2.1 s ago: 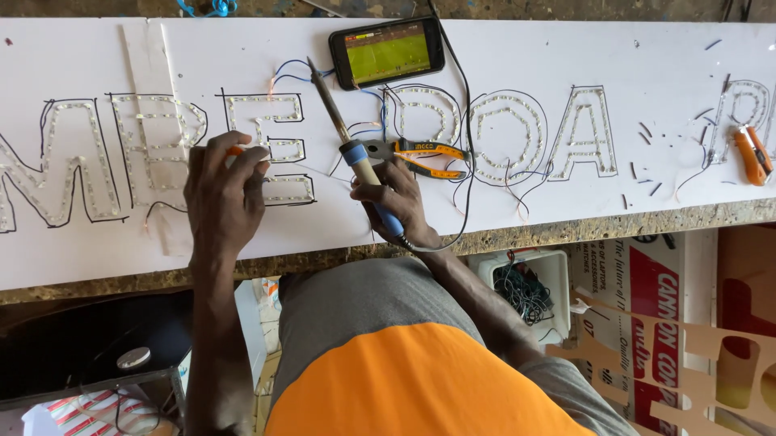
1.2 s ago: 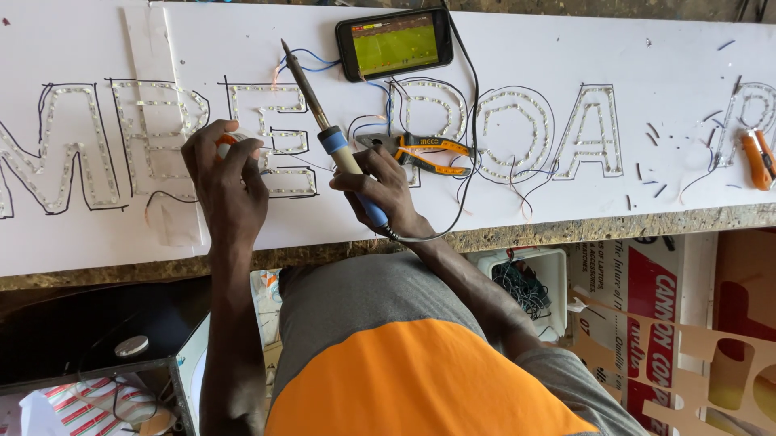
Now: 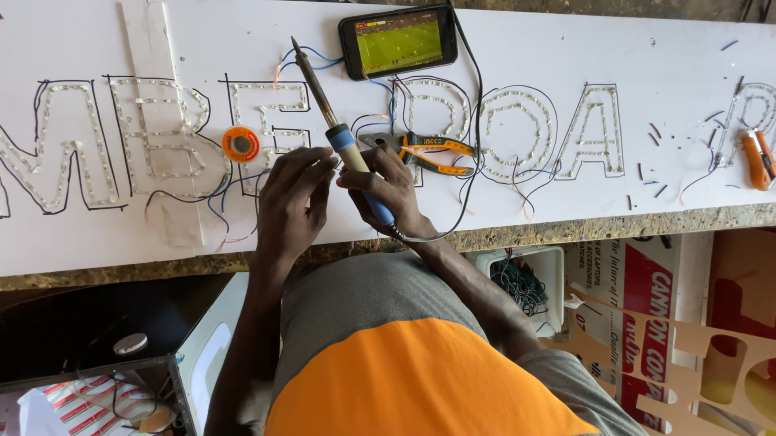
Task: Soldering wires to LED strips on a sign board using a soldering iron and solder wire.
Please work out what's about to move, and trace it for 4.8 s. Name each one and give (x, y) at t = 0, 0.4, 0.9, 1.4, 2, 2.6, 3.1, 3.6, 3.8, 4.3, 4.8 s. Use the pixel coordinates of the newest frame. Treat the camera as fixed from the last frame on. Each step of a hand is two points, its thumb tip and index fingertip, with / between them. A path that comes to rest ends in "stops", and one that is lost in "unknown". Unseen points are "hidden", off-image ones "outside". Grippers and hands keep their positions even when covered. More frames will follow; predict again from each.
blue-handled soldering iron: (339, 137) (337, 137) (341, 146) (351, 138) (386, 117) (324, 143) stops
left hand: (330, 170)/(337, 160) (330, 171)/(336, 167) (306, 166)/(314, 170) (341, 169)/(344, 168) (263, 163)/(275, 165) (314, 173)/(318, 170) (315, 172)/(322, 171) (316, 172)/(321, 171) (320, 173)/(323, 175) (310, 165)/(312, 168) (300, 163)/(298, 160)
right hand: (349, 178)/(339, 181) (347, 181)/(337, 183) (361, 186)/(349, 191) (363, 182)/(352, 181) (394, 166)/(383, 165) (342, 186)/(330, 188) (341, 191)/(331, 191) (340, 185)/(329, 191) (342, 183)/(331, 189) stops

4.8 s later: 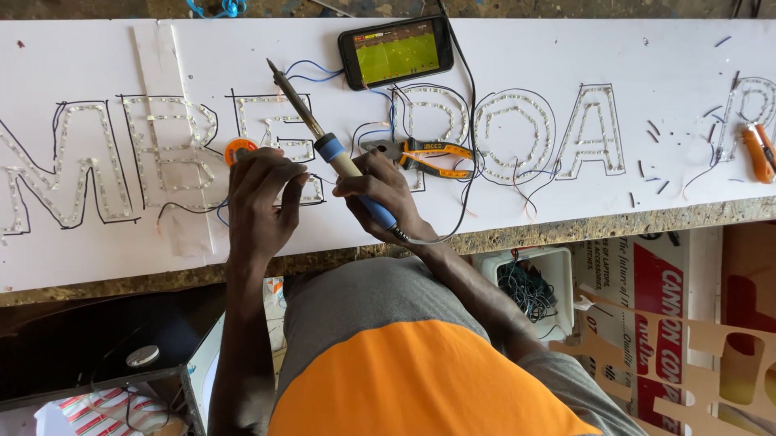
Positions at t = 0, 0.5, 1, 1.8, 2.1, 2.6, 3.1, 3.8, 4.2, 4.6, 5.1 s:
left hand: (304, 171)/(302, 168) (295, 167)/(290, 165) (299, 166)/(295, 165) (311, 169)/(310, 168) (307, 170)/(298, 171) (302, 166)/(294, 166) (283, 150)/(280, 154) stops
right hand: (346, 188)/(337, 191) (340, 198)/(330, 201) (342, 189)/(332, 192) (337, 178)/(331, 181) (336, 178)/(325, 182) (336, 181)/(324, 186) (334, 185)/(326, 191) stops

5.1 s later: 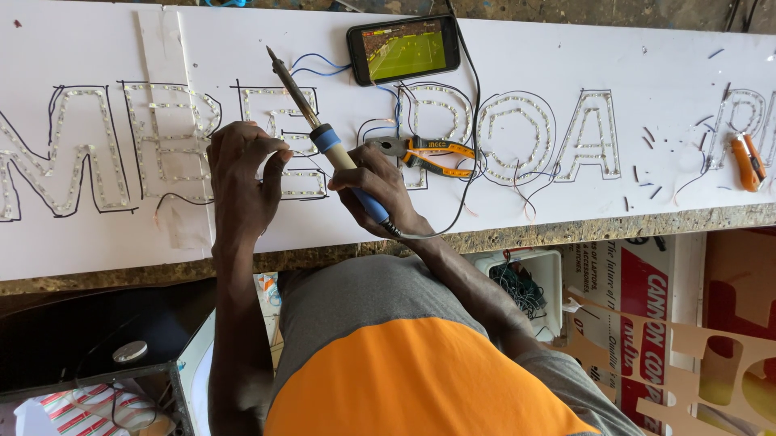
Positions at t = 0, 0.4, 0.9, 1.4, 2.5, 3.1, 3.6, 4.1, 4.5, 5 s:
blue-handled soldering iron: (324, 138) (328, 135) (333, 131) (341, 130) (352, 134) (141, 178) outside (103, 164) (112, 141) (13, 136)
orange spool of solder wire: hidden (253, 135) (255, 137) (241, 146) (147, 197) (147, 216) (86, 249) (29, 279) (28, 260) outside
left hand: (289, 148)/(284, 150) (291, 147)/(284, 147) (284, 147)/(286, 142) (275, 152)/(275, 148) (195, 190)/(199, 186) (181, 204)/(187, 197) (80, 248)/(74, 229) (87, 256)/(86, 252) (88, 243)/(96, 236) outside
right hand: (338, 181)/(331, 185) (342, 178)/(333, 183) (344, 174)/(335, 179) (349, 177)/(342, 179) (377, 187)/(356, 175) (584, 114)/(594, 99) outside (145, 231)/(136, 225) (167, 203)/(149, 190) (71, 205)/(45, 199)

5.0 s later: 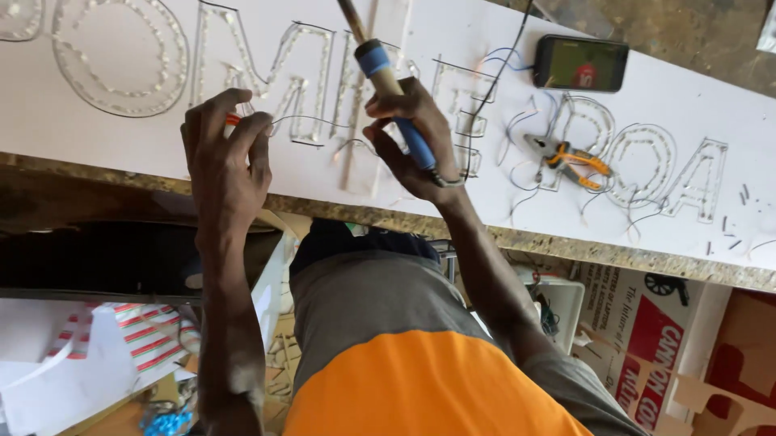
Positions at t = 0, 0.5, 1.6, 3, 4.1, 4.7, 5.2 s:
blue-handled soldering iron: (372, 58) (320, 73) (301, 106) (413, 87) (408, 90) (405, 111) (401, 99)
orange spool of solder wire: (235, 119) (209, 111) (209, 120) (213, 122) (158, 154) (170, 152) (170, 152)
left hand: (262, 127)/(270, 125) (243, 122)/(246, 120) (293, 150)/(293, 149) (224, 131)/(222, 140) (155, 122)/(158, 124) (289, 143)/(287, 149) (316, 139)/(313, 143)
right hand: (370, 126)/(375, 116) (318, 131)/(309, 118) (305, 153)/(290, 148) (466, 104)/(440, 80) (460, 98)/(439, 87) (423, 101)/(425, 97) (419, 98)/(414, 89)

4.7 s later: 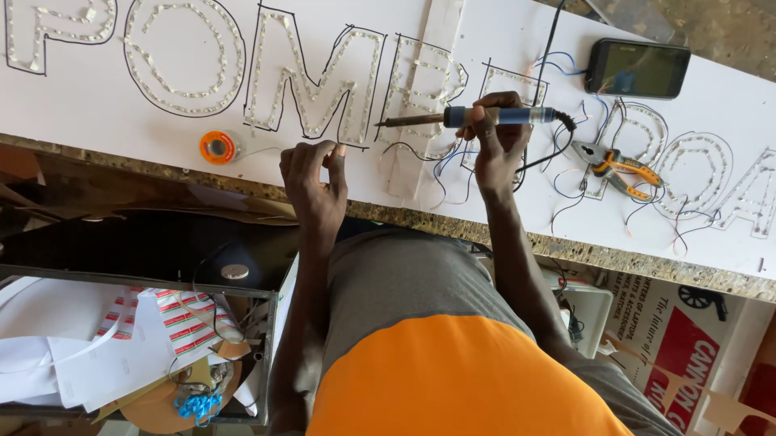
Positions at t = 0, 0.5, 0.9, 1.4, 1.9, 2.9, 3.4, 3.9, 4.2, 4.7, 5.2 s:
blue-handled soldering iron: (456, 116) (452, 104) (450, 112) (442, 109) (440, 112) stops
left hand: (340, 145)/(338, 151) (365, 141)/(362, 145) (355, 134)/(355, 136) (354, 138)/(352, 141) stops
right hand: (476, 108)/(476, 103) (472, 104)/(464, 94) (469, 103)/(461, 99) (461, 99)/(452, 97) (456, 104)/(450, 103) stops

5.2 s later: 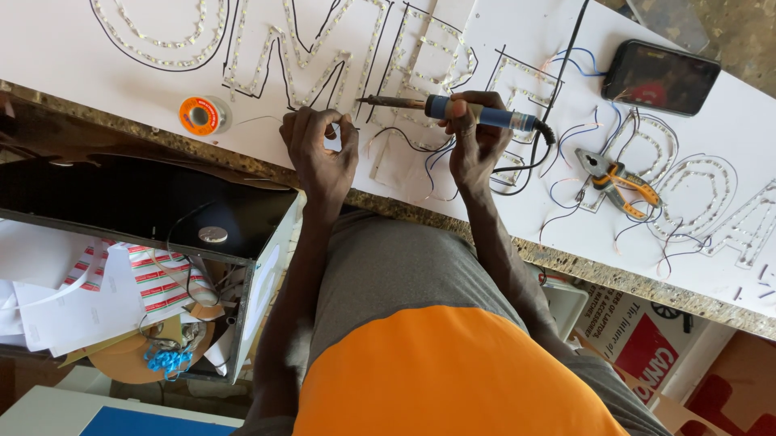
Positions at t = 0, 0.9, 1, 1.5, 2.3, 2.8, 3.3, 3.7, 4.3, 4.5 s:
blue-handled soldering iron: (436, 107) (436, 106) (439, 105) (441, 107) (440, 106) (440, 106) (441, 106) (442, 104) (474, 87) (577, 43)
left hand: (343, 117)/(342, 123) (344, 113)/(344, 120) (345, 113)/(344, 120) (347, 115)/(345, 122) (348, 115)/(347, 120) (348, 113)/(349, 119) (349, 112)/(349, 117) (349, 109)/(349, 113) (337, 109)/(333, 110) (335, 111)/(334, 112)
right hand: (457, 102)/(451, 98) (457, 101)/(452, 97) (462, 100)/(454, 95) (465, 100)/(457, 97) (464, 100)/(456, 97) (466, 99)/(456, 96) (467, 100)/(457, 96) (468, 98)/(456, 96) (510, 84)/(493, 84) (584, 43)/(570, 36)

